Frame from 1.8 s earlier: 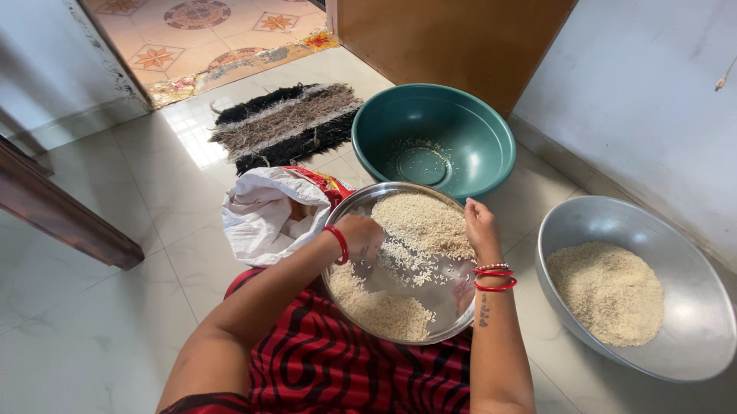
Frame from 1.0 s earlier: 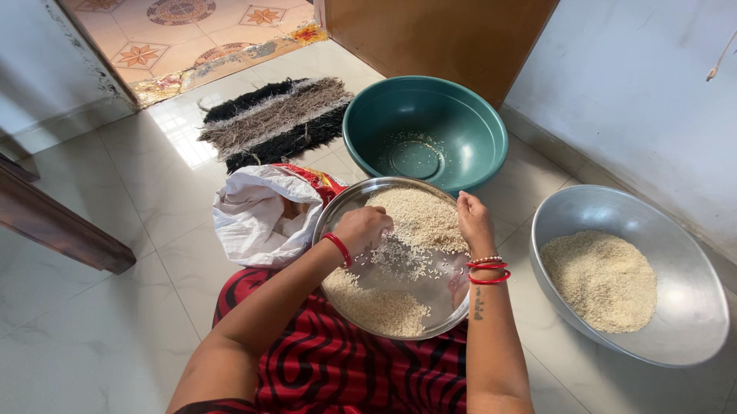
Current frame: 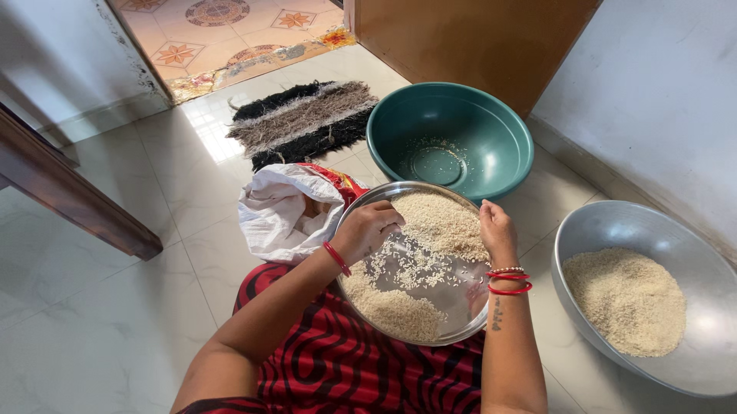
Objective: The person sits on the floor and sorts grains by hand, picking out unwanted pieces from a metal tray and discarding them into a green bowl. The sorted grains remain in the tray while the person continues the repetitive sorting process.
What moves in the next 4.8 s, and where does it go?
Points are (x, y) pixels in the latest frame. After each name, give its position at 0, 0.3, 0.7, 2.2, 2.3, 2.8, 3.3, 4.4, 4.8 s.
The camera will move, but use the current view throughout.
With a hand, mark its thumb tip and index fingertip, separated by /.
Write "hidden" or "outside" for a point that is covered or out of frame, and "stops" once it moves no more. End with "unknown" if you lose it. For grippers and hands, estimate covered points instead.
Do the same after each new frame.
left hand: (400, 228)/(403, 225) (391, 232)/(393, 232) (391, 265)/(396, 261) (468, 228)/(475, 224) (465, 258)/(469, 260) (454, 276)/(454, 277) (454, 277)/(459, 272) (441, 267)/(434, 267) (445, 209)/(446, 192)

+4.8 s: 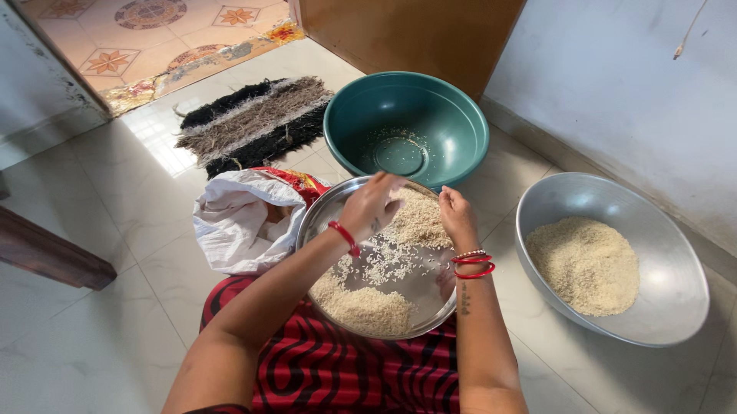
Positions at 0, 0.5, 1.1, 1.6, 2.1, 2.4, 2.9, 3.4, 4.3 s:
left hand: (403, 202)/(403, 185) (388, 266)/(368, 252) (369, 232)/(380, 230) (361, 233)/(373, 226) (347, 262)/(349, 255) (356, 257)/(370, 238) (365, 256)/(374, 246) (392, 272)/(408, 255) (422, 320)/(423, 318)

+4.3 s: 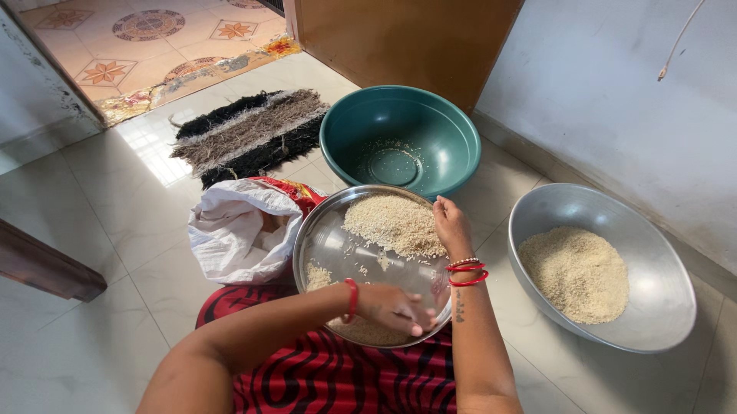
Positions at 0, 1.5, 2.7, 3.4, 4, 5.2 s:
left hand: (416, 329)/(417, 328) (388, 263)/(405, 260) (406, 276)/(403, 265) (397, 281)/(395, 279) (397, 287)/(399, 289) (404, 297)/(400, 296)

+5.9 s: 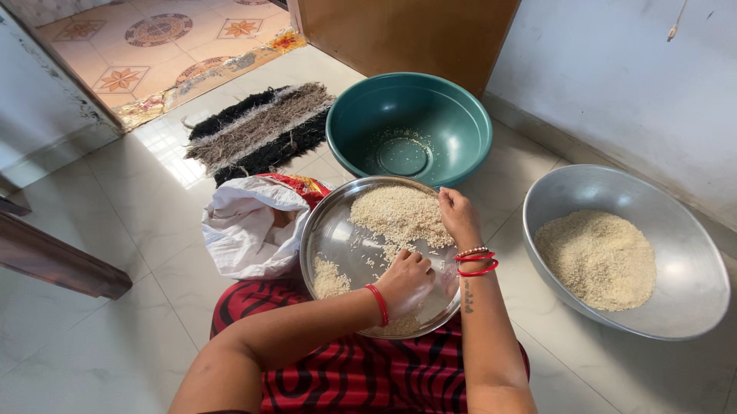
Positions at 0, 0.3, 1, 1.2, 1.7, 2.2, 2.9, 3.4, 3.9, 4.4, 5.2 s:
left hand: (420, 292)/(421, 281) (422, 285)/(422, 274) (423, 258)/(425, 260) (411, 269)/(416, 268) (418, 278)/(419, 272) (397, 201)/(399, 202) (374, 243)/(379, 245) (373, 244)/(374, 247) (386, 220)/(387, 222) (401, 271)/(402, 258) (371, 241)/(374, 243)

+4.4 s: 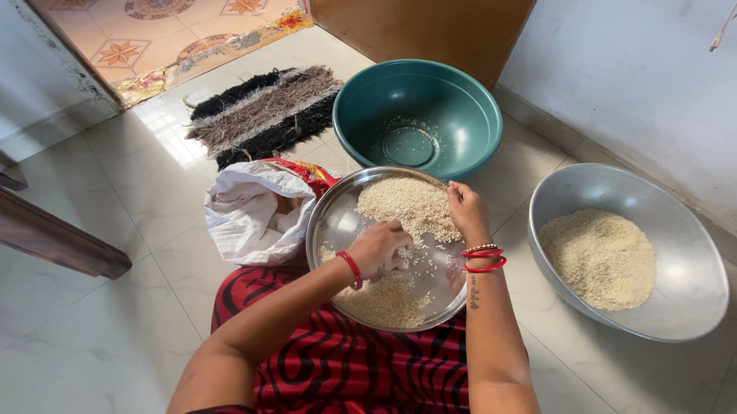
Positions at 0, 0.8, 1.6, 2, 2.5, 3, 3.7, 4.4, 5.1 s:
left hand: (408, 264)/(409, 251) (380, 233)/(382, 234) (377, 249)/(372, 247) (388, 211)/(395, 217) (384, 246)/(379, 254) (382, 250)/(380, 251) (401, 268)/(387, 253) (389, 258)/(383, 252) (385, 164)/(386, 153)

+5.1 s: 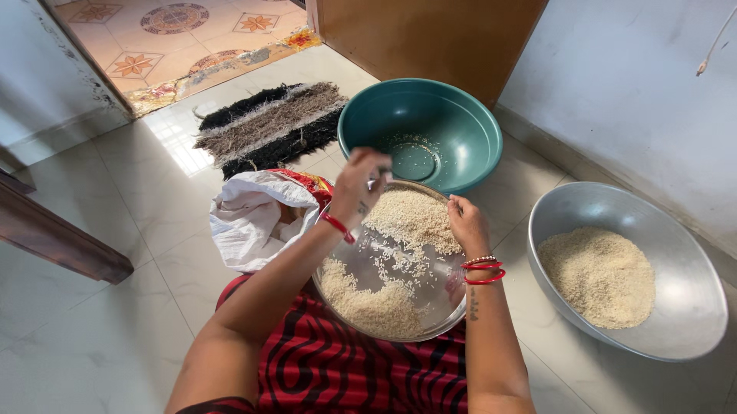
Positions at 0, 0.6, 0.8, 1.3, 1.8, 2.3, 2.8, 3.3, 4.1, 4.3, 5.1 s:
left hand: (390, 177)/(390, 167) (402, 266)/(407, 259) (398, 282)/(415, 274) (428, 316)/(438, 283) (454, 310)/(461, 267) (437, 328)/(456, 311) (420, 229)/(427, 228) (419, 228)/(424, 230) (410, 224)/(427, 226) (413, 226)/(426, 228) (373, 234)/(378, 236)

